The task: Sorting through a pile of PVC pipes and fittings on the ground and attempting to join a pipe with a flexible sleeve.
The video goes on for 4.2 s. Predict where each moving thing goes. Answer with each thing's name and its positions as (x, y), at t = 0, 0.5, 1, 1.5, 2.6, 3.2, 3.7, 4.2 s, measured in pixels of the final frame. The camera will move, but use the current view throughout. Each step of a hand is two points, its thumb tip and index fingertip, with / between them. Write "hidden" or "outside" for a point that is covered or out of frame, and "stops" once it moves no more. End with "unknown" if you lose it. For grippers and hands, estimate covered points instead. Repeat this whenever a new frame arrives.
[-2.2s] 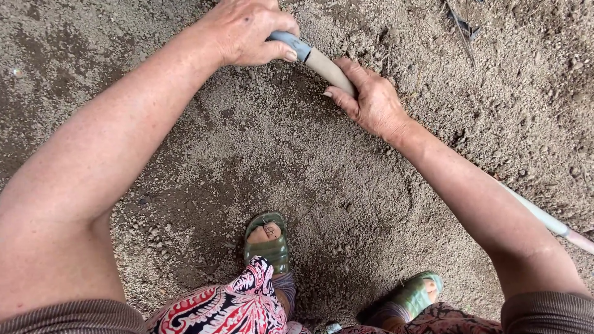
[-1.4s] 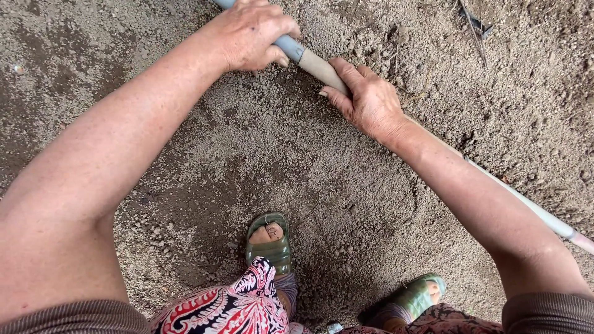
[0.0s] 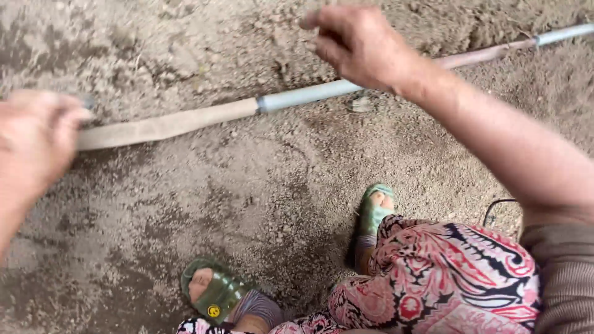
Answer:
long jointed blue-grey pipeline with beige and pink sleeves: (278, 100) (278, 100) (284, 94) (280, 90) (283, 95) (304, 94) (293, 91) (288, 83)
right hand: (309, 50)/(300, 35) (331, 122)/(309, 140) (429, 67)/(420, 75) (472, 54)/(475, 51) unknown

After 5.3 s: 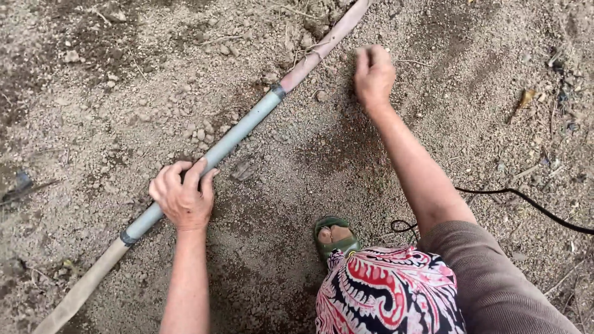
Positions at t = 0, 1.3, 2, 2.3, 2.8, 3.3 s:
long jointed blue-grey pipeline with beige and pink sleeves: (223, 148) (221, 145) (219, 145) (219, 145) (221, 149) (187, 181)
left hand: (215, 168)/(203, 162) (211, 170)/(200, 165) (210, 171)/(200, 163) (211, 170)/(200, 164) (212, 171)/(203, 168) (209, 167)/(213, 155)
right hand: (359, 49)/(360, 54) (356, 11)/(353, 15) (355, 8)/(357, 24) (312, 112)/(316, 110) (398, 67)/(408, 57) (310, 134)/(306, 118)

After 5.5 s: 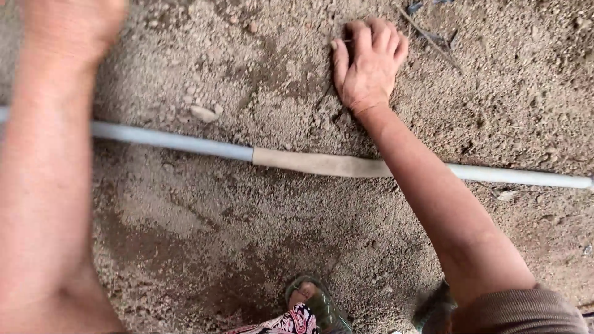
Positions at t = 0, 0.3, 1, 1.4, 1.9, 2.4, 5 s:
short dirty white PVC pipe: hidden (276, 166) (507, 266) (548, 261) (556, 236) (593, 260) hidden
right hand: (338, 42)/(350, 30) (332, 62)/(351, 31) (474, 236)/(469, 213) (562, 200)/(565, 187) (590, 148)/(593, 146) outside outside

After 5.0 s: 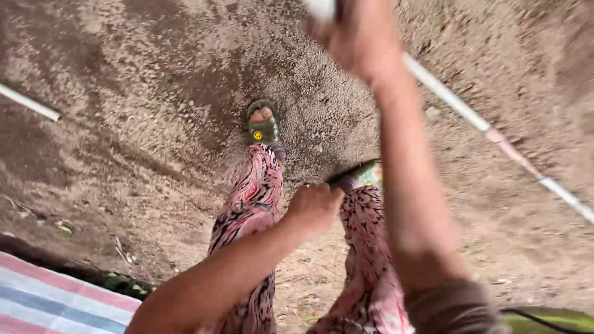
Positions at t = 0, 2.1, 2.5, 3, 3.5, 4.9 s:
left hand: (328, 205)/(326, 210) outside outside unknown

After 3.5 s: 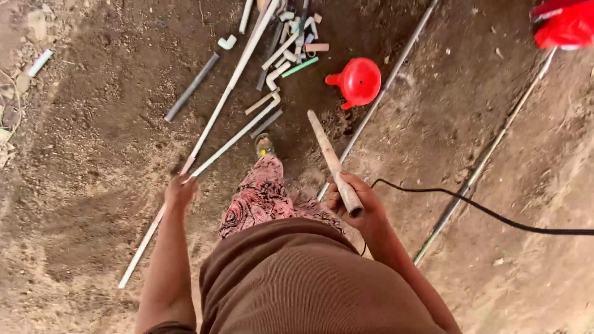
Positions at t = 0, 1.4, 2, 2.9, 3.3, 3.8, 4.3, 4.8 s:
short dirty white PVC pipe: (333, 162) outside outside outside outside outside outside outside
left hand: (197, 181)/(190, 180) (273, 159)/(266, 162) (297, 133)/(293, 141) (317, 7)/(307, 10) (299, 23)/(290, 23) (330, 20)/(317, 10) (321, 0)/outside outside
right hand: (340, 177)/(329, 184) outside outside outside outside outside outside outside

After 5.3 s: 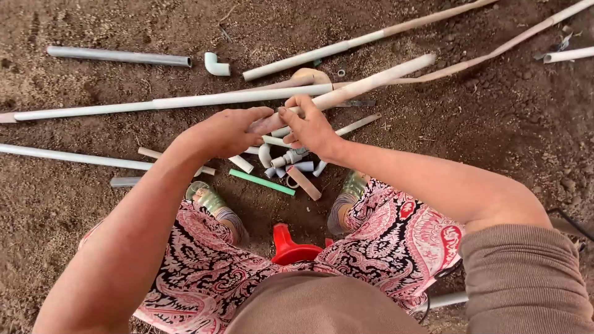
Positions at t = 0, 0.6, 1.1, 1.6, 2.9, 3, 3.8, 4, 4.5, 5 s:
short dirty white PVC pipe: (345, 93) (310, 101) (238, 32) (93, 94) (135, 153) (119, 147) (121, 159) (117, 161) (136, 155) (197, 139)
long pale pipe with pinkish-brown sleeve end: (116, 108) (116, 108) (116, 108) (116, 108) (219, 96) (216, 94) (213, 90) (226, 88) (212, 83) (153, 104)
white pipe with long flattened beige sleeve: (404, 81) (404, 81) (357, 74) (344, 86) (346, 76) (347, 74) (328, 87) (348, 89) (401, 98) (401, 98)
left hand: (261, 141)/(269, 114) (253, 151)/(261, 129) (182, 38)/(168, 16) (62, 89)/(135, 100) (274, 175)/(273, 157) (277, 176)/(273, 165) (277, 172)/(271, 166) (274, 165)/(270, 156) (279, 145)/(276, 132) (311, 118)/(311, 84)
right hand: (279, 108)/(286, 108) (348, 63)/(355, 61) (321, 100)/(328, 74) (339, 98)/(335, 88) (317, 81)/(313, 71) (313, 86)/(307, 68) (311, 104)/(313, 82) (331, 102)/(333, 78) (319, 96)/(308, 67) (268, 126)/(263, 107)

